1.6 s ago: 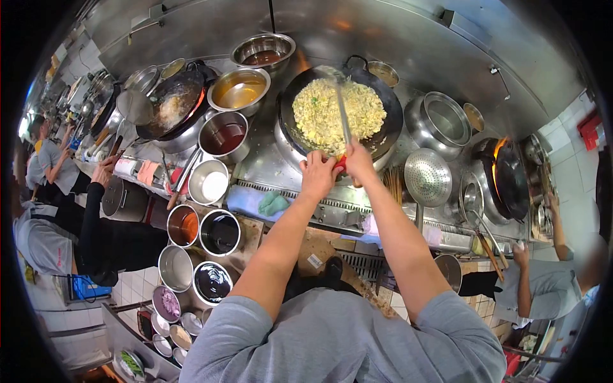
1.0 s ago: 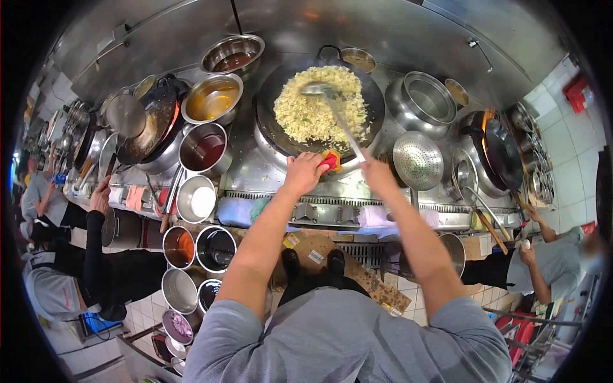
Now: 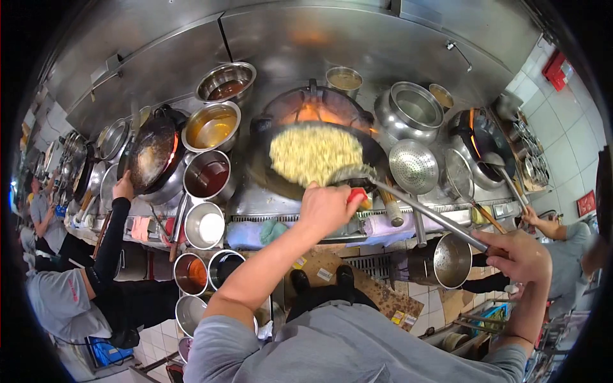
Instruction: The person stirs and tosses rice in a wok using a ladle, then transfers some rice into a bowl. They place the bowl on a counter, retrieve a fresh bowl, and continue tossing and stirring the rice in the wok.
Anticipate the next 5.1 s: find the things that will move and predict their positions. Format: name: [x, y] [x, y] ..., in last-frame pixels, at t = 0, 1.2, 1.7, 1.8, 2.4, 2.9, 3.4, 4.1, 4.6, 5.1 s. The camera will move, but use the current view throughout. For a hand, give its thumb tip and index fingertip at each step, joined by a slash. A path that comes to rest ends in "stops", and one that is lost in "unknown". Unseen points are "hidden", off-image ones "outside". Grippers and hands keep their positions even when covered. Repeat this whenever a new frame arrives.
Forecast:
black wok: [316, 161] [313, 143] [309, 131] [310, 130] [316, 129] [315, 140] [315, 160] [314, 128] stops
long metal ladle with wooden grip: [414, 204] [361, 188] [335, 162] [343, 173] [361, 175] [359, 173] [396, 214] [390, 170] [361, 173] [353, 176]
red and yellow cloth: [358, 198] [344, 192] [333, 177] [332, 177] [328, 180] [342, 191] [347, 213] [327, 176] stops
left hand: [358, 196]/[345, 198] [348, 194]/[336, 197] [335, 178]/[326, 176] [334, 178]/[326, 176] [329, 178]/[321, 177] [348, 195]/[336, 198] [355, 212]/[344, 211] [328, 179]/[319, 177] stops
right hand: [490, 257]/[473, 222] [398, 235]/[396, 209] [367, 198]/[363, 182] [379, 212]/[374, 195] [394, 213]/[390, 189] [405, 208]/[391, 190] [463, 251]/[445, 225] [437, 203]/[429, 186] [402, 205]/[396, 187] [391, 215]/[389, 193]

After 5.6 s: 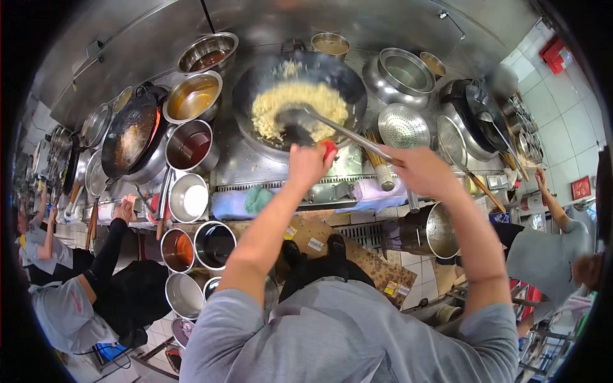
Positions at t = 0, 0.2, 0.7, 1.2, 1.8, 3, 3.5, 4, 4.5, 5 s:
black wok: [301, 103] [301, 128] [297, 103] [295, 90] [299, 87] [295, 87] [299, 88] [304, 89] [293, 92] [294, 113]
long metal ladle with wooden grip: [343, 131] [334, 115] [348, 130] [320, 113] [321, 55] [325, 57] [345, 33] [327, 45] [314, 84] [339, 80]
red and yellow cloth: [329, 148] [333, 186] [330, 140] [316, 136] [317, 137] [314, 139] [315, 139] [313, 141] [313, 139] [337, 161]
left hand: [334, 151]/[322, 155] [343, 189]/[331, 185] [337, 142]/[324, 145] [319, 140]/[310, 139] [319, 140]/[308, 136] [315, 143]/[305, 140] [315, 140]/[305, 139] [315, 147]/[305, 144] [312, 142]/[304, 140] [341, 165]/[324, 169]
right hand: [399, 166]/[383, 144] [386, 161]/[374, 136] [413, 160]/[395, 141] [380, 113]/[370, 104] [319, 10]/[327, 21] [341, 17]/[341, 31] outside outside/[322, 6] [322, 37]/[333, 55] outside/[374, 5]

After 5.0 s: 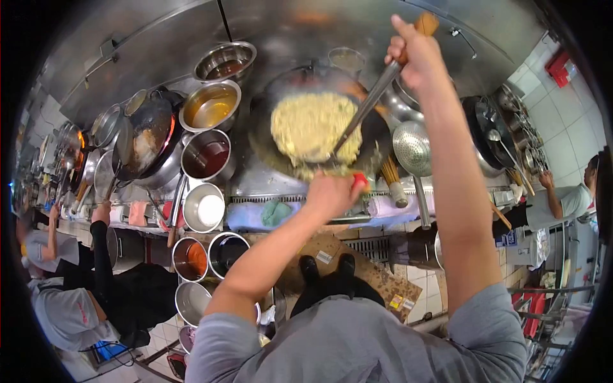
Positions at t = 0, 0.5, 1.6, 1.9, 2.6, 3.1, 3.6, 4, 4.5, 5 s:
black wok: [318, 130] [324, 146] [312, 121] [320, 126] [325, 147] [320, 144] [318, 128] [317, 113] [322, 105] [327, 104]
long metal ladle with wooden grip: [368, 103] [378, 115] [353, 110] [386, 107] [394, 140] [402, 139] [395, 126] [376, 48] [375, 79] [349, 148]
red and yellow cloth: [358, 180] [363, 193] [345, 182] [361, 155] [363, 213] [373, 189] [372, 154] [351, 157] [344, 152] [340, 155]
left hand: [362, 183]/[345, 186] [368, 193]/[349, 199] [354, 185]/[340, 191] [366, 161]/[347, 167] [375, 211]/[363, 210] [377, 187]/[360, 188] [375, 158]/[359, 161] [358, 166]/[343, 168] [345, 155]/[334, 154] [335, 161]/[329, 146]
right hand: [394, 18]/[405, 32] [396, 27]/[409, 41] [389, 70]/[394, 79] [413, 46]/[421, 57] [428, 74]/[440, 85] [455, 65]/[462, 77] [440, 67]/[451, 79] outside [386, 17]/[393, 29] [398, 208]/[377, 188]

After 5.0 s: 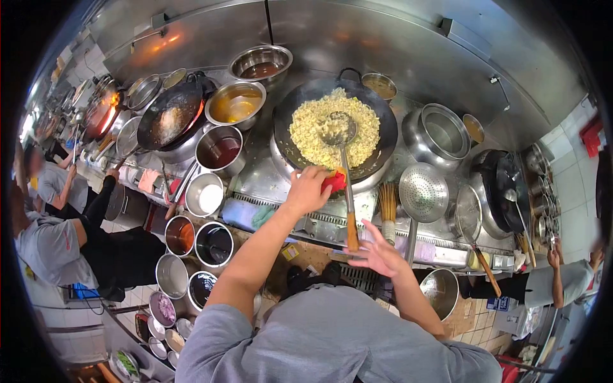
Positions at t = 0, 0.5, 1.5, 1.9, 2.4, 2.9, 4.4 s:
black wok: [335, 129] [334, 133] [335, 132] [337, 132] [335, 133] [324, 149] [321, 133]
long metal ladle with wooden grip: [346, 176] [355, 165] [353, 147] [367, 112] [359, 133] [378, 224] [395, 185]
red and yellow cloth: [335, 181] [338, 180] [337, 181] [336, 181] [335, 181] [344, 202] [329, 181]
left hand: [329, 186]/[328, 170] [338, 183]/[331, 178] [337, 182]/[331, 175] [338, 183]/[330, 177] [332, 184]/[325, 180] [346, 202]/[335, 201] [329, 182]/[323, 176]
right hand: [371, 248]/[360, 223] [378, 218]/[378, 193] [364, 178]/[366, 169] [415, 139]/[398, 120] [376, 170]/[377, 153] [435, 300]/[429, 261] [418, 235]/[423, 216]

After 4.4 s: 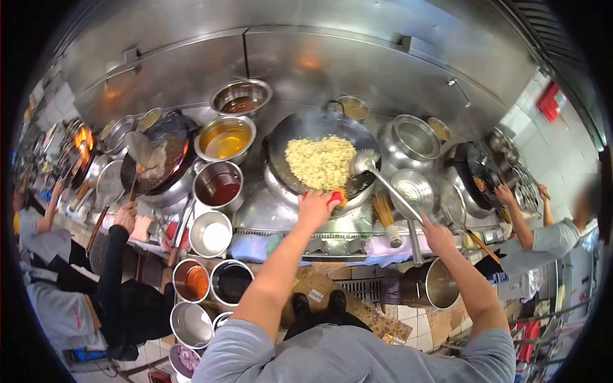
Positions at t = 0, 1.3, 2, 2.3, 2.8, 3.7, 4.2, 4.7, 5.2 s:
black wok: [323, 156] [332, 177] [331, 176] [326, 178] [325, 153] [327, 156] [327, 180] [328, 171] [322, 153]
long metal ladle with wooden grip: [393, 191] [405, 219] [404, 215] [360, 188] [356, 171] [380, 202] [356, 176] [392, 205] [383, 208]
red and yellow cloth: [337, 198] [363, 203] [361, 204] [349, 238] [335, 198] [339, 199] [347, 237] [356, 195] [338, 198]
left hand: [338, 199]/[330, 195] [366, 202]/[350, 205] [369, 205]/[352, 207] [358, 242]/[344, 241] [337, 198]/[330, 194] [344, 202]/[333, 202] [356, 244]/[343, 247] [363, 198]/[348, 200] [340, 201]/[330, 200]
right hand: [422, 228]/[422, 210] [457, 251]/[445, 231] [449, 243]/[435, 224] [388, 237]/[384, 218] [375, 211]/[377, 194] [422, 256]/[417, 227] [394, 224]/[385, 205] [439, 230]/[426, 213] [422, 250]/[420, 232]

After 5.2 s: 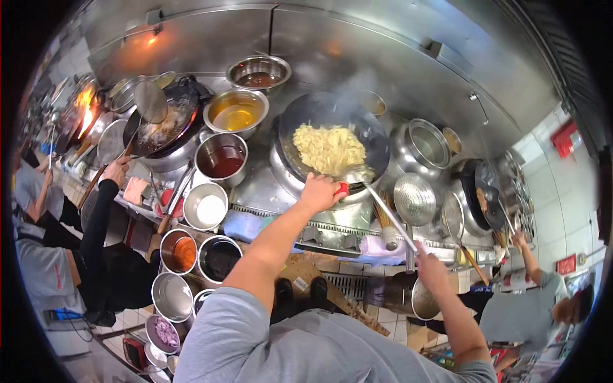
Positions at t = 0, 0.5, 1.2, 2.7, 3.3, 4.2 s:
long metal ladle with wooden grip: [386, 209] [365, 195] [388, 202] [422, 155] [362, 160] [367, 173]
left hand: [345, 193]/[334, 191] [340, 189]/[331, 185] [347, 193]/[334, 194] [351, 195]/[341, 194] [308, 260]/[306, 248] [294, 287]/[293, 283]
right hand: [417, 258]/[418, 240] [397, 237]/[395, 220] [423, 267]/[423, 239] [459, 249]/[462, 218] [380, 186]/[380, 182] [378, 222]/[381, 211]

